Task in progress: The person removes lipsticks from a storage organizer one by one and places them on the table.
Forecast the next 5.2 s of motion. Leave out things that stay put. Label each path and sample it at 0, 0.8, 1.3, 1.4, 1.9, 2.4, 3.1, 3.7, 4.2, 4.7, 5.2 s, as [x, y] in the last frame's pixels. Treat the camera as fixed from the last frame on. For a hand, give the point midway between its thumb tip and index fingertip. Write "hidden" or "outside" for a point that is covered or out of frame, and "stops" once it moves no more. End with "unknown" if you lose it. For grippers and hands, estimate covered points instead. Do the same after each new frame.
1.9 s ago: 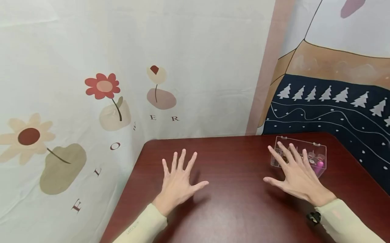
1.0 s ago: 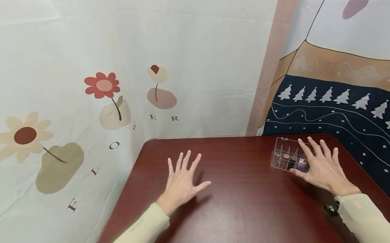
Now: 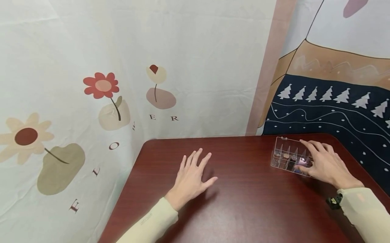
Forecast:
clear plastic lipstick organizer: [297, 157] [285, 160] [276, 161] [275, 161] [264, 162] [256, 163] [247, 166] [238, 172] [233, 175] stops
silver-capped lipstick: [277, 157] [264, 162] [256, 165] [255, 165] [245, 168] [236, 170] [228, 175] [219, 181] [214, 184] stops
rose-gold capped brown lipstick: [285, 160] [272, 164] [264, 166] [263, 166] [253, 168] [245, 171] [236, 174] [227, 180] [221, 183] stops
black lipstick: [291, 163] [279, 167] [271, 168] [270, 168] [259, 170] [251, 172] [243, 175] [234, 180] [229, 183] stops
pink and purple lipstick: [301, 165] [288, 167] [280, 168] [278, 168] [268, 169] [259, 170] [251, 173] [242, 179] [237, 182] stops
left hand: [208, 166] [216, 163] [222, 164] [223, 164] [230, 164] [232, 165] [222, 168] [212, 174] [207, 177] [210, 178] [210, 180]
right hand: [294, 155] [280, 157] [272, 158] [270, 158] [260, 158] [251, 160] [245, 162] [242, 168] [238, 171] stops

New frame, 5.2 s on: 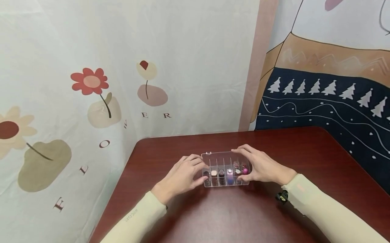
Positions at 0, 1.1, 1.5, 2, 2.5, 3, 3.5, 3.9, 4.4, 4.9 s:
silver-capped lipstick: [206, 178] [206, 179] [207, 176] [204, 169] [198, 161] [193, 165] stops
left hand: [203, 175] [203, 176] [204, 170] [198, 163] [191, 155] [187, 159] [187, 162] [187, 162] [189, 160] [197, 163]

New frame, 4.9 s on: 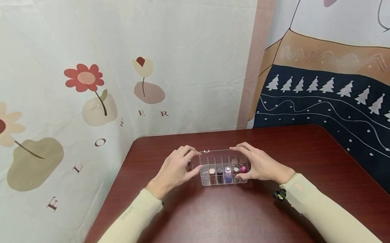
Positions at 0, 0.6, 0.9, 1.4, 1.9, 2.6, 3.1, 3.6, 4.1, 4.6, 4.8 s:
rose-gold capped brown lipstick: [212, 175] [212, 175] [212, 175] [212, 175] [212, 176] [213, 176] [213, 176] [211, 172] [206, 166] [198, 163] [192, 162]
left hand: [195, 162] [207, 169] [208, 171] [209, 173] [208, 174] [208, 174] [208, 173] [205, 168] [198, 162] [189, 159] [184, 159]

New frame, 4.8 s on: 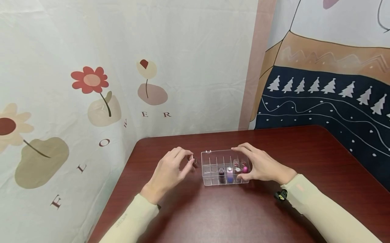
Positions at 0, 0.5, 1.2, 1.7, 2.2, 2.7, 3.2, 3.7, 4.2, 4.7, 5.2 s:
rose-gold capped brown lipstick: [194, 162] [185, 163] stops
left hand: [186, 159] [176, 161] [174, 161] [176, 162] [177, 163] [178, 164] [179, 159] [190, 159] [202, 164] [214, 167] [218, 170]

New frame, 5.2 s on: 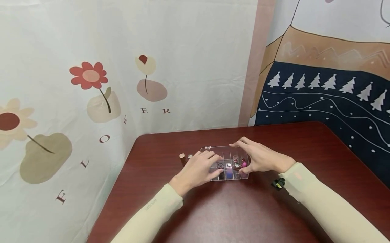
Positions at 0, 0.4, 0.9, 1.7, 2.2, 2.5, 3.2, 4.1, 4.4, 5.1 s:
black lipstick: [221, 172] [221, 172] [222, 172] [219, 167] [214, 163] [210, 162] [197, 161] [178, 163] stops
left hand: [217, 166] [218, 167] [218, 167] [214, 162] [208, 157] [204, 156] [187, 156] [170, 159] stops

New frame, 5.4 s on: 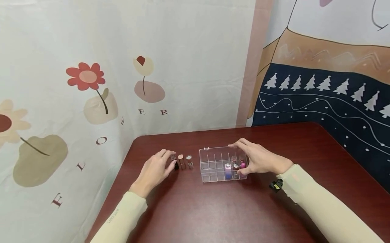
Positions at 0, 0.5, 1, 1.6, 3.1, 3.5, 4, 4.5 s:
left hand: [169, 158] [171, 155] [183, 155] [198, 160] [225, 168] [224, 167] stops

